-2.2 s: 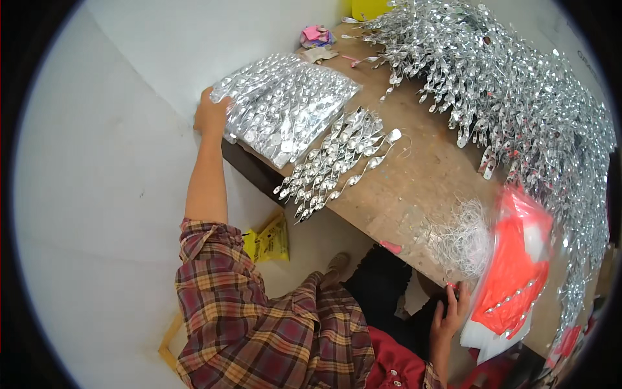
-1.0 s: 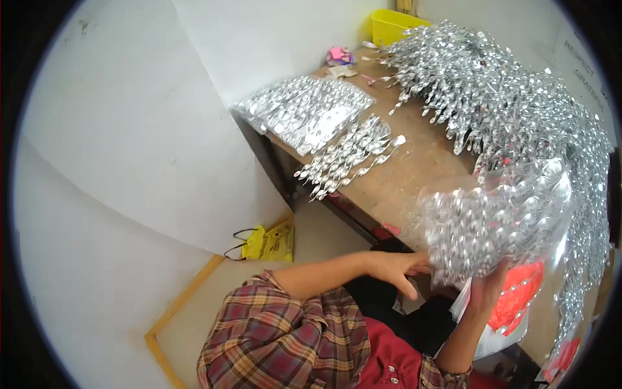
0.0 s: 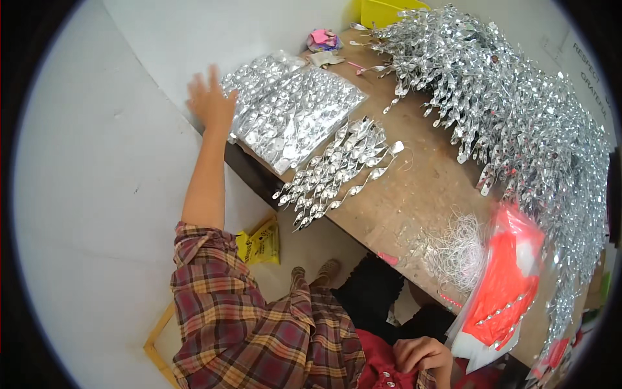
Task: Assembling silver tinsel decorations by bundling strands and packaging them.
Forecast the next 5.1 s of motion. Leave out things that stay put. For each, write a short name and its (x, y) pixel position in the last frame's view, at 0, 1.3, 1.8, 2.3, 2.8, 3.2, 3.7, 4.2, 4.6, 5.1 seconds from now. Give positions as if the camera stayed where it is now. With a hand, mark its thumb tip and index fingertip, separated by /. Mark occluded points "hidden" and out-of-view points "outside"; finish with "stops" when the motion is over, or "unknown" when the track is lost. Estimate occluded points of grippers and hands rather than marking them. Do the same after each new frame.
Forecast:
bunch of silver spiral strands: (337, 168) (337, 168) (337, 168) (347, 158) (361, 173) (401, 197) (390, 205) stops
single silver spiral strand: hidden (515, 201) (498, 235) (469, 309) (458, 312) (450, 311) (427, 261) (425, 267) (453, 282) (456, 280)
left hand: (230, 89)/(207, 72) (507, 199)/(503, 186) (480, 234)/(481, 228) (362, 198)/(359, 160) (370, 204)/(366, 163) (422, 239)/(431, 200) (441, 256)/(443, 252) (439, 266)/(442, 258) (461, 293)/(461, 288) (460, 292)/(458, 291)
right hand: (427, 365)/(408, 367) (457, 361)/(450, 356) (479, 333)/(477, 308) (504, 324)/(491, 325) (491, 327)/(480, 325) (471, 307)/(454, 310) (476, 300)/(477, 299) (443, 288)/(446, 285) (473, 288)/(469, 285) (471, 298)/(474, 288)

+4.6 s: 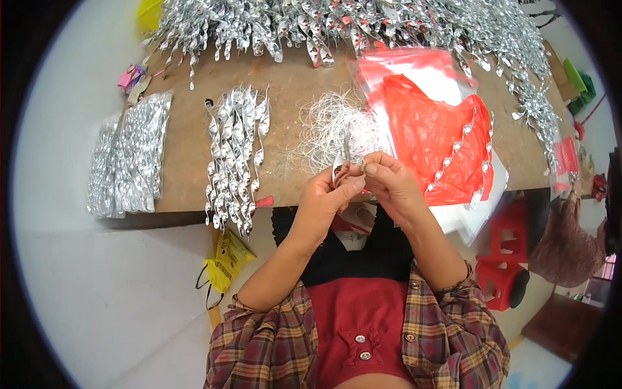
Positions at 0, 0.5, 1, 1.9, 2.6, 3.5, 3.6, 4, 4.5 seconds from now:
single silver spiral strand: (340, 177) (339, 173) (337, 170) (341, 172) (353, 183) (350, 195) (349, 195) (349, 193) (348, 201)
thin silver string: (362, 167) (356, 167) (371, 169) (375, 168) (388, 157) (392, 146) (392, 145) (389, 149) (384, 176)
left hand: (358, 182)/(358, 175) (354, 182)/(355, 181) (350, 183)/(350, 181) (352, 184)/(351, 177) (359, 198)/(354, 173) (364, 199)/(359, 175) (364, 199)/(359, 175) (364, 197)/(359, 175) (360, 208)/(361, 179)
right hand: (369, 166)/(366, 165) (375, 179)/(368, 167) (382, 174)/(383, 170) (385, 175)/(384, 171) (402, 171)/(399, 158) (398, 154)/(407, 133) (399, 153)/(408, 132) (397, 158)/(402, 140) (386, 181)/(383, 173)

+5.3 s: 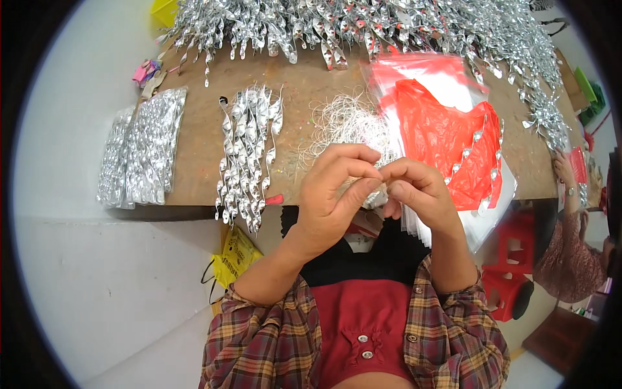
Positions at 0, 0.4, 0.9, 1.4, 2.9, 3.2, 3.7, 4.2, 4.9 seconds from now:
single silver spiral strand: (367, 202) (375, 194) (358, 196) (349, 210) (339, 217) stops
thin silver string: (380, 175) (397, 179) (403, 172) (392, 184) (371, 195) (376, 192) (375, 190) (381, 196) (381, 193)
left hand: (374, 181)/(374, 176) (388, 197)/(391, 166) (358, 209)/(371, 181) (353, 224)/(362, 197) (366, 199)/(368, 200) (366, 199)/(371, 195) (363, 194)/(368, 190) (369, 200)/(373, 199) (369, 199)/(376, 193)
right hand: (387, 189)/(379, 184) (414, 167)/(407, 167) (433, 157)/(426, 158) (419, 162)/(412, 162) (381, 196)/(378, 184) (381, 192)/(378, 188) (380, 196)/(380, 193) (388, 199)/(386, 196) (388, 194)/(388, 192)

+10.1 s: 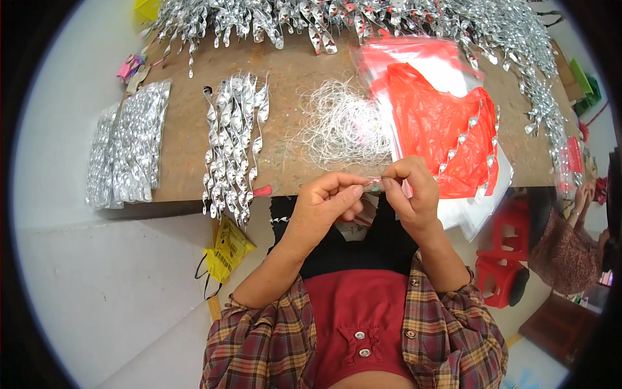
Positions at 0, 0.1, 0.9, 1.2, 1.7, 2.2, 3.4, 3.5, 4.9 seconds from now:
thin silver string: (375, 180) (374, 180) (362, 185) (364, 185) (374, 178) (359, 185) (361, 182) (361, 182) (359, 190)
left hand: (358, 189)/(365, 184) (358, 188)/(365, 180) (350, 181)/(356, 181) (354, 185)/(359, 183) (351, 189)/(354, 185) (349, 190)/(349, 186) (349, 186)/(353, 183) (349, 186)/(353, 184) (349, 191)/(351, 191)
right hand: (390, 179)/(390, 177) (387, 180)/(388, 178) (370, 193)/(369, 179) (370, 189)/(368, 176) (391, 169)/(394, 168) (368, 186)/(364, 175) (363, 188)/(363, 183) stops

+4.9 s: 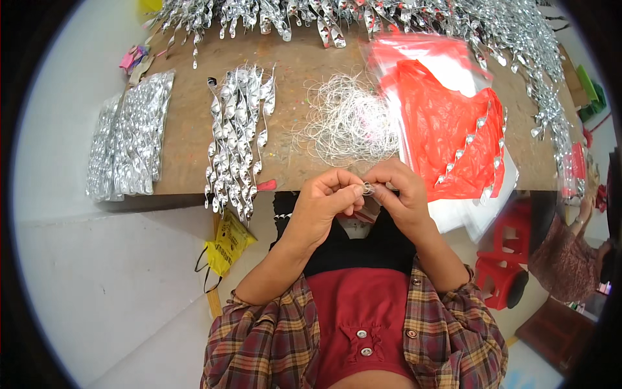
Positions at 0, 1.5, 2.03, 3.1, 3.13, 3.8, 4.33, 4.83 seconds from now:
single silver spiral strand: (332, 206) (332, 209) (331, 211) (207, 161) (208, 159) (205, 154) stops
thin silver string: (367, 188) (365, 176) (380, 175) hidden hidden hidden hidden hidden
pair of silver spiral strands: hidden hidden hidden hidden hidden outside (219, 16) (345, 163)
left hand: (358, 188)/(359, 188) (354, 186)/(358, 182) (366, 200)/(373, 193) (211, 113)/(203, 103) (213, 108)/(206, 99) (243, 19)/(234, 24) (206, 56)/(208, 58) (267, 213)/(277, 206)
right hand: (372, 187)/(371, 180) (367, 195)/(361, 171) (388, 156)/(387, 156) (439, 147)/(437, 137) (439, 147)/(437, 138) (431, 162)/(430, 156) (409, 166)/(406, 160) (401, 159)/(381, 138)

